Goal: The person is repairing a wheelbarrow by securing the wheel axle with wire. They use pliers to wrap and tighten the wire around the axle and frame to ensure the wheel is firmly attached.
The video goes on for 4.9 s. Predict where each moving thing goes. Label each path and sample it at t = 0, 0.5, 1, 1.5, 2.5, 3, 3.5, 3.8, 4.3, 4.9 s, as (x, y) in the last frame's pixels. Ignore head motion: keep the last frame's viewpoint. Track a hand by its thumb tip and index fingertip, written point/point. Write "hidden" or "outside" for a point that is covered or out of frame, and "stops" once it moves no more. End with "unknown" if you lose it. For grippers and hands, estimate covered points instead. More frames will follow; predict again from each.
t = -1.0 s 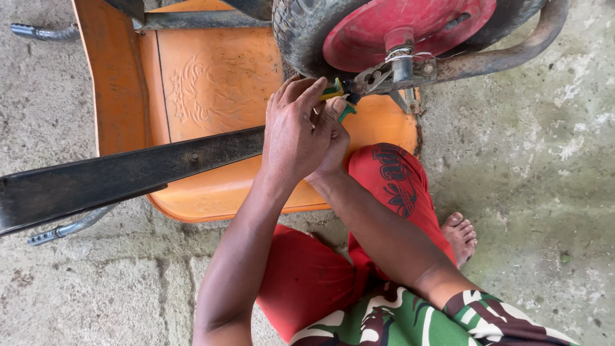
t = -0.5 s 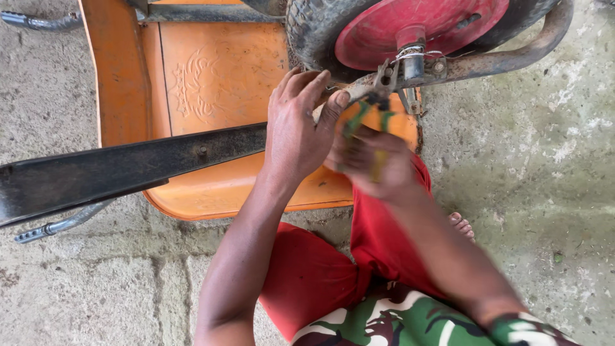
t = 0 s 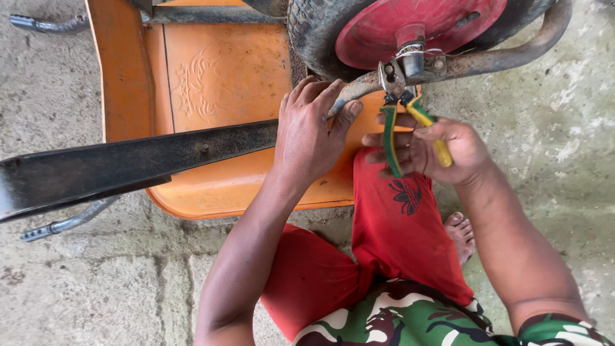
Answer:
green and yellow handled pliers: (402, 111) (369, 109) (369, 110) (385, 112) (387, 147) (532, 113) (546, 128) (520, 135) (507, 144) (498, 143)
left hand: (358, 105)/(339, 81) (367, 84)/(361, 70) (373, 87)/(371, 68) (361, 82)/(356, 68) (411, 50)/(392, 69) (421, 29)/(389, 72) (429, 26)/(394, 71) (429, 28)/(390, 76) (426, 29)/(381, 77) (424, 29)/(384, 76)
right hand: (427, 132)/(382, 121) (366, 144)/(344, 117) (356, 140)/(349, 118) (398, 144)/(360, 128) (403, 187)/(364, 149) (513, 154)/(501, 104) (519, 163)/(515, 116) (496, 166)/(490, 127) (494, 171)/(482, 137) (487, 168)/(474, 136)

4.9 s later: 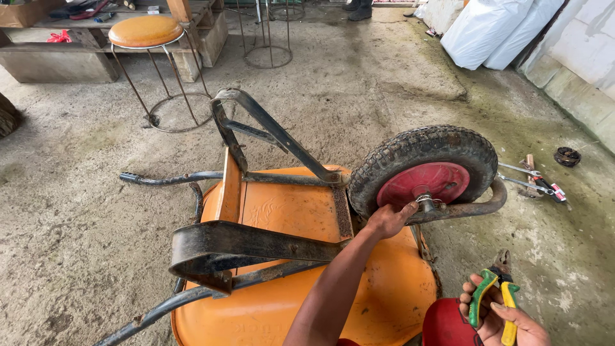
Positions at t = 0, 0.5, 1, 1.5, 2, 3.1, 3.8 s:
green and yellow handled pliers: (498, 284) (499, 283) (499, 283) (498, 283) (498, 285) (491, 284) (592, 292)
left hand: (422, 201)/(398, 231) (422, 200)/(394, 231) (422, 201)/(392, 229) (422, 201)/(396, 229) (424, 207)/(399, 233) (419, 206)/(397, 225) (412, 214)/(396, 223)
right hand: (499, 307)/(477, 280) (501, 306)/(479, 280) (500, 306)/(479, 281) (499, 307)/(478, 281) (500, 309)/(478, 283) (491, 303)/(470, 278) (604, 313)/(591, 297)

